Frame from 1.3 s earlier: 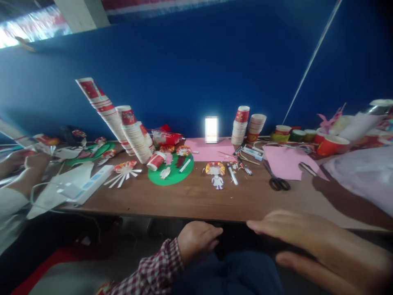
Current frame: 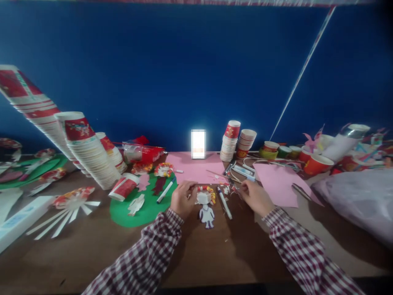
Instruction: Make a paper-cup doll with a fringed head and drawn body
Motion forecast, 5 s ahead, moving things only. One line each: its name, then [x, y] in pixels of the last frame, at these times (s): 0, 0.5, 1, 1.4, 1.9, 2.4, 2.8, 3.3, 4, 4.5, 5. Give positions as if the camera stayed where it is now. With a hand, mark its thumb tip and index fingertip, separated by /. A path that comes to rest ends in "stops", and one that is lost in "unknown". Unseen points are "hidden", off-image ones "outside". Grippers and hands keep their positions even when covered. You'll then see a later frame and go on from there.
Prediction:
black pen with clear barrel: [238, 190] [238, 190] [250, 180] [248, 177] [247, 179] [246, 181] [253, 191] [255, 190] [257, 189] [244, 198] [234, 198]
left hand: [195, 187]/[198, 184] [204, 204]/[202, 188] [201, 198]/[200, 185] [196, 192]/[199, 186] [206, 202]/[204, 187] [208, 209]/[206, 186] [206, 208]/[203, 184] [203, 203]/[201, 183] stops
right hand: [238, 188]/[241, 188] [240, 191]/[240, 184] [249, 184]/[248, 180] [246, 182]/[247, 179] [245, 183]/[240, 178] [232, 191]/[242, 173] [243, 183]/[243, 185] unknown

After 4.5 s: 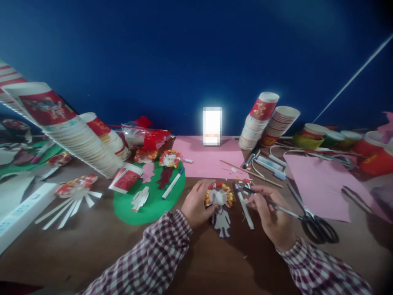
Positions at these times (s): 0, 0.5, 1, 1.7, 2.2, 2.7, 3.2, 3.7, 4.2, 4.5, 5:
black pen with clear barrel: [271, 204] [255, 200] [242, 204] [239, 205] stops
right hand: [257, 195]/[253, 190] [239, 195]/[237, 196] [230, 202]/[227, 200] [229, 203]/[226, 200] [228, 202]/[226, 199] stops

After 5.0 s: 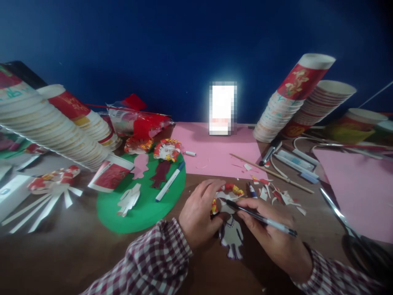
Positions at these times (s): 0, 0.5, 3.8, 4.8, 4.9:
black pen with clear barrel: [258, 216] [264, 218] hidden [267, 214] [269, 214]
left hand: [221, 213]/[226, 184] [224, 214]/[227, 184] [224, 220]/[227, 185] [224, 219]/[226, 184] [222, 217]/[225, 184]

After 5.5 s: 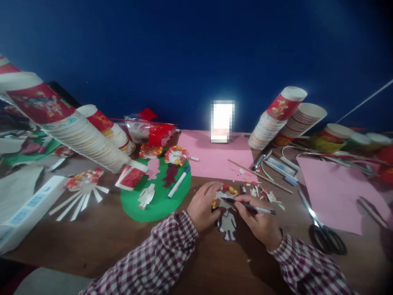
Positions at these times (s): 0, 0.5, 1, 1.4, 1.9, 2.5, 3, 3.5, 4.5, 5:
black pen with clear barrel: [248, 206] [247, 206] [247, 206] [246, 205] [247, 205] [257, 207] stops
right hand: [238, 203]/[235, 202] [238, 203]/[234, 203] [238, 203]/[234, 203] [237, 203]/[233, 202] [237, 203]/[235, 203] [245, 203]/[242, 203] stops

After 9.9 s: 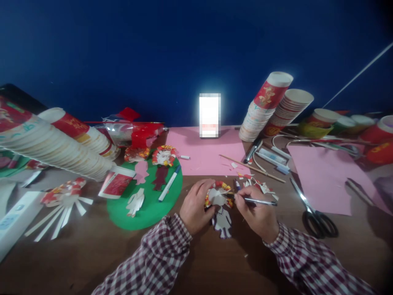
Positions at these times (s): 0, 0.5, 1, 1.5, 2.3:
right hand: [237, 196]/[238, 200] [235, 196]/[236, 200] [236, 195]/[237, 200] [239, 194]/[235, 192] [233, 192]/[233, 193]

